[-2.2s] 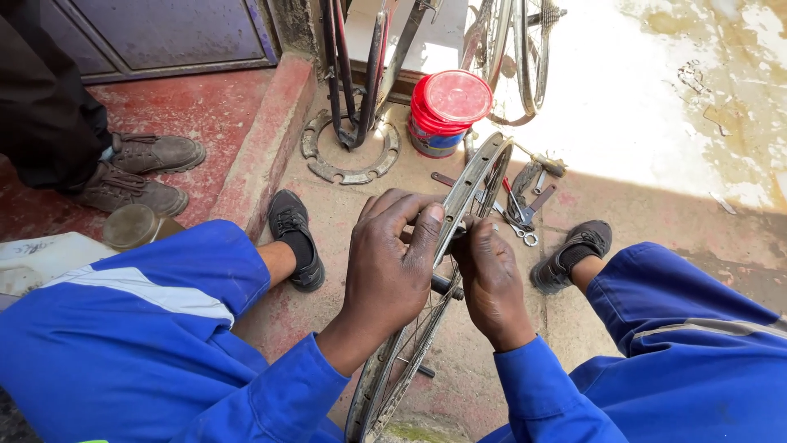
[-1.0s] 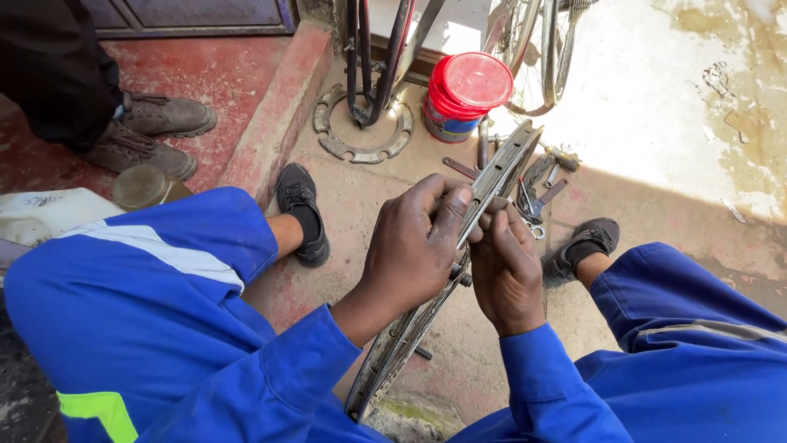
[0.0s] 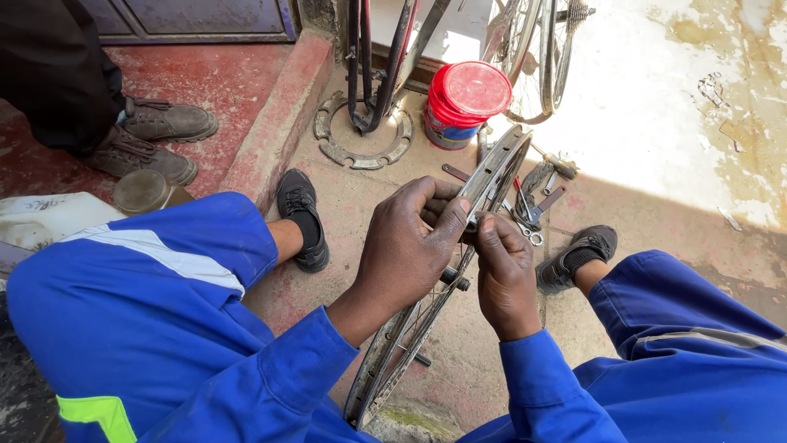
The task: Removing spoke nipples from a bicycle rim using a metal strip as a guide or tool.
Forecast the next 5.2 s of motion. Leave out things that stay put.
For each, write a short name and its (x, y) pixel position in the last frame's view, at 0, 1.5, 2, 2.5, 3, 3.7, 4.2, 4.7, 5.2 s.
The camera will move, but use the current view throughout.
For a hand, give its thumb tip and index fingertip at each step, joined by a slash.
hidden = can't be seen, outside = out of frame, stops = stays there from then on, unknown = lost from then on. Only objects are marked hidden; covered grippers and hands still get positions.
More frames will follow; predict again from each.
left hand: (463, 203)/(463, 204) (465, 205)/(453, 202) (459, 202)/(456, 205) (467, 207)/(455, 208) (468, 211)/(462, 219) (475, 211)/(469, 217) (476, 211)/(472, 222) (473, 210)/(458, 214) (450, 193)/(452, 223)
right hand: (490, 217)/(465, 223) (489, 224)/(472, 209) (476, 228)/(463, 201) (466, 234)/(473, 207) (481, 224)/(477, 214) (453, 240)/(452, 215) (484, 226)/(478, 211) (492, 225)/(465, 244) (488, 229)/(471, 219)

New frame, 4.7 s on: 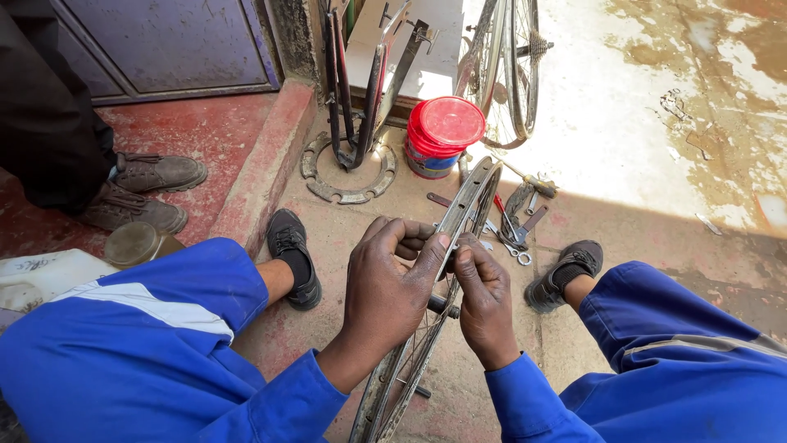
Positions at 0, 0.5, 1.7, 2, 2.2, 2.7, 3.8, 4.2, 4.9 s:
small metal spoke tool: (453, 250) (456, 248) hidden hidden (471, 239) (478, 230) stops
left hand: (442, 239)/(431, 243) (419, 225)/(425, 252) (423, 231)/(432, 251) (420, 228)/(431, 250) (424, 230)/(439, 255) (452, 249)/(451, 239) (463, 256)/(452, 249) (471, 264)/(448, 260) (470, 270)/(457, 215)
right hand: (464, 250)/(442, 270) (462, 254)/(446, 245) (466, 240)/(459, 237) (468, 244)/(448, 246) (490, 235)/(473, 233) (482, 233)/(474, 238) (473, 237)/(480, 234) (482, 236)/(485, 233) (462, 244)/(469, 236)

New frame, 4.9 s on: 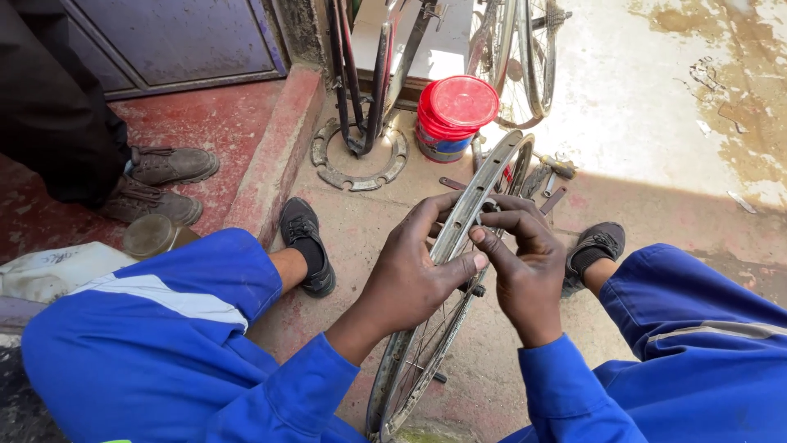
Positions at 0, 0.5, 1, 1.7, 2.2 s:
left hand: (480, 258)/(466, 201) (459, 251)/(451, 187) (467, 249)/(453, 192) (468, 247)/(452, 194) (459, 245)/(452, 192)
right hand: (472, 231)/(479, 222) (447, 250)/(450, 230) (472, 247)/(458, 229) (472, 241)/(457, 225) (465, 247)/(469, 219)

